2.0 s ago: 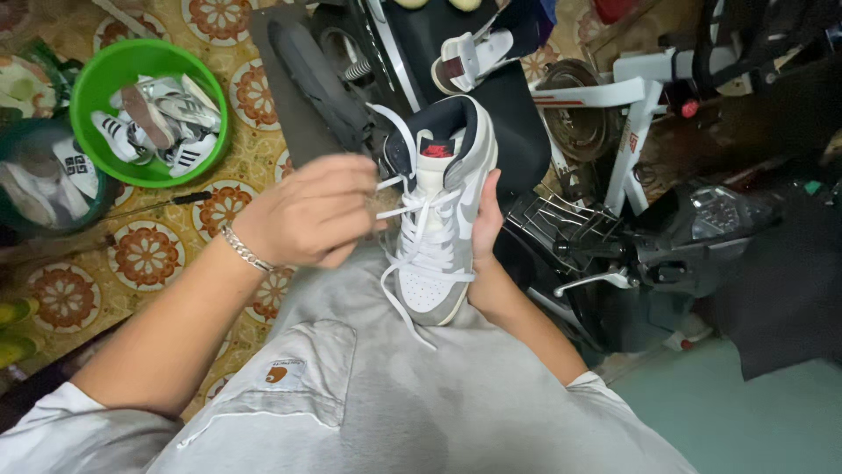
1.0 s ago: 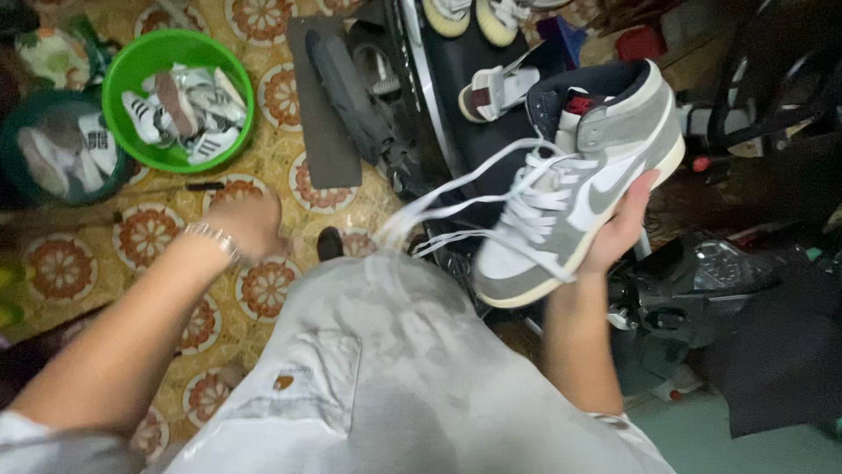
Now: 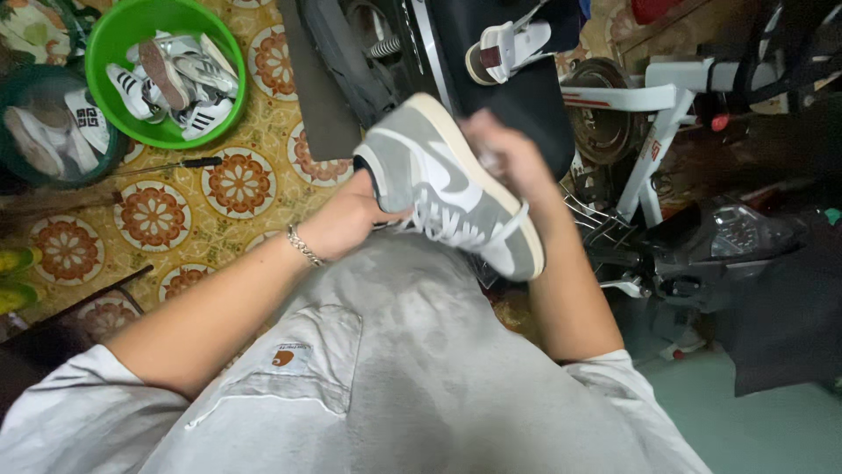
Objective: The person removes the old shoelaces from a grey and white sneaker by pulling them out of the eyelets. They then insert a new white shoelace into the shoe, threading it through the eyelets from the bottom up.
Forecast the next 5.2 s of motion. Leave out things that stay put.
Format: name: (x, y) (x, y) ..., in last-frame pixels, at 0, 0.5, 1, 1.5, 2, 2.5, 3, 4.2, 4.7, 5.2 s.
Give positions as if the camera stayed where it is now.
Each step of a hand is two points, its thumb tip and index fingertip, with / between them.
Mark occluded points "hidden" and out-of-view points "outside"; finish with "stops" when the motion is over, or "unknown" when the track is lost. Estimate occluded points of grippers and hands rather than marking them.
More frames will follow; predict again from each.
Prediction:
grey and white high-top sneaker: (445, 187) (341, 77) (368, 72) (313, 83) (289, 94) (261, 84) (283, 75) (313, 95) (276, 64) (295, 88)
white shoelace: (450, 226) (418, 180) (366, 105) (302, 110) (311, 131) (236, 160) (234, 164) (202, 173) (217, 166) (236, 179)
left hand: (414, 215)/(411, 175) (326, 122)/(316, 99) (363, 146)/(351, 133) (323, 161)/(315, 141) (284, 158)/(291, 139) (233, 95)/(237, 65) (255, 113)/(235, 94) (273, 121)/(256, 112) (237, 90)/(218, 64) (273, 119)/(238, 97)

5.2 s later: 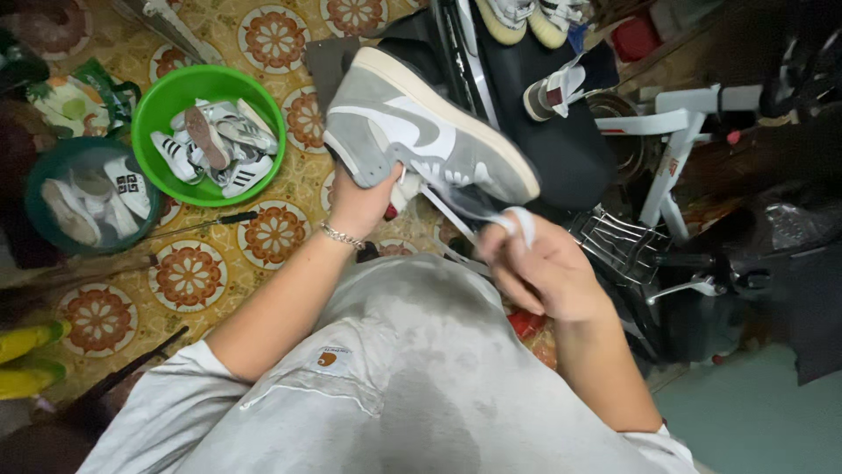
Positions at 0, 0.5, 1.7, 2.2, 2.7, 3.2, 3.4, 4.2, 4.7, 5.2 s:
grey and white high-top sneaker: (421, 132) (426, 106) (562, 93) (556, 107) (535, 90) (481, 109) (502, 114) (499, 84) (510, 108) (489, 96)
white shoelace: (454, 204) (443, 186) (602, 135) (601, 146) (580, 144) (553, 156) (562, 159) (534, 108) (549, 132) (537, 132)
left hand: (407, 159)/(362, 144) (386, 124)/(382, 103) (545, 178)/(527, 165) (548, 187)/(530, 162) (539, 178)/(519, 158) (509, 190)/(483, 168) (513, 189)/(471, 168) (517, 166)/(494, 141) (501, 176)/(483, 162) (478, 171)/(476, 157)
right hand: (536, 247)/(497, 258) (501, 242)/(503, 237) (598, 157)/(597, 161) (598, 171)/(626, 187) (613, 151)/(625, 168) (647, 122)/(621, 172) (663, 107)/(663, 157) (591, 154)/(598, 142) (538, 158)/(562, 178) (640, 112)/(620, 131)

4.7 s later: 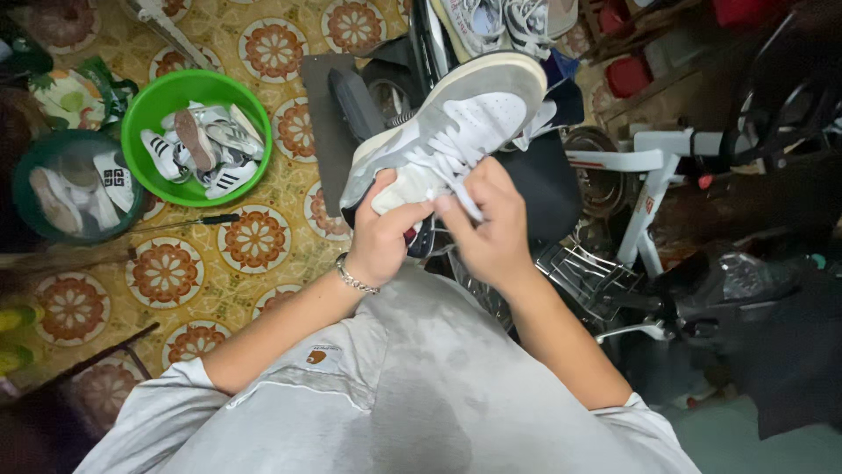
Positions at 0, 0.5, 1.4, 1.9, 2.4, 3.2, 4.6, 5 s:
grey and white high-top sneaker: (441, 142) (411, 130) (372, 140) (268, 90) (370, 158) (484, 186) (423, 238) (422, 169)
white shoelace: (454, 171) (451, 169) (443, 207) (413, 189) (401, 187) (504, 229) (544, 239) (464, 186)
left hand: (429, 207)/(414, 192) (399, 201)/(397, 188) (347, 211)/(342, 191) (282, 131)/(261, 118) (387, 214)/(390, 215) (449, 213)/(427, 202) (404, 270)/(421, 239) (422, 245)/(397, 200)
right hand: (441, 196)/(467, 216) (543, 159)/(528, 175) (550, 221)/(538, 268) (512, 272)/(534, 280) (387, 185)/(389, 199) (510, 257)/(499, 278) (816, 104)/(834, 103) (438, 195)/(447, 197)

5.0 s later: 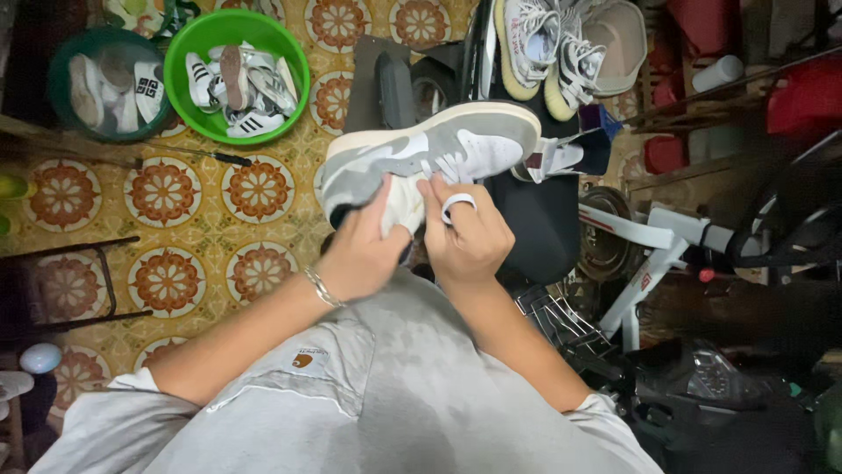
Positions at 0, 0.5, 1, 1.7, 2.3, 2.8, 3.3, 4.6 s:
grey and white high-top sneaker: (424, 158) (373, 160) (354, 137) (292, 80) (314, 174) (326, 120) (342, 124) (300, 111)
white shoelace: (454, 182) (400, 171) (330, 181) (277, 150) (401, 207) (308, 191) (355, 160) (361, 167)
left hand: (398, 231)/(391, 181) (383, 224)/(391, 208) (343, 128)/(344, 121) (311, 79)/(301, 75) (314, 160)/(305, 169) (317, 145)/(309, 149) (337, 172)/(341, 152) (337, 145)/(328, 150)
right hand: (426, 182)/(433, 186) (374, 179)/(401, 208) (323, 234)/(340, 251) (263, 213)/(258, 221) (491, 168)/(516, 148) (396, 186)/(386, 188) (348, 156)/(353, 157) (399, 155)/(403, 190)

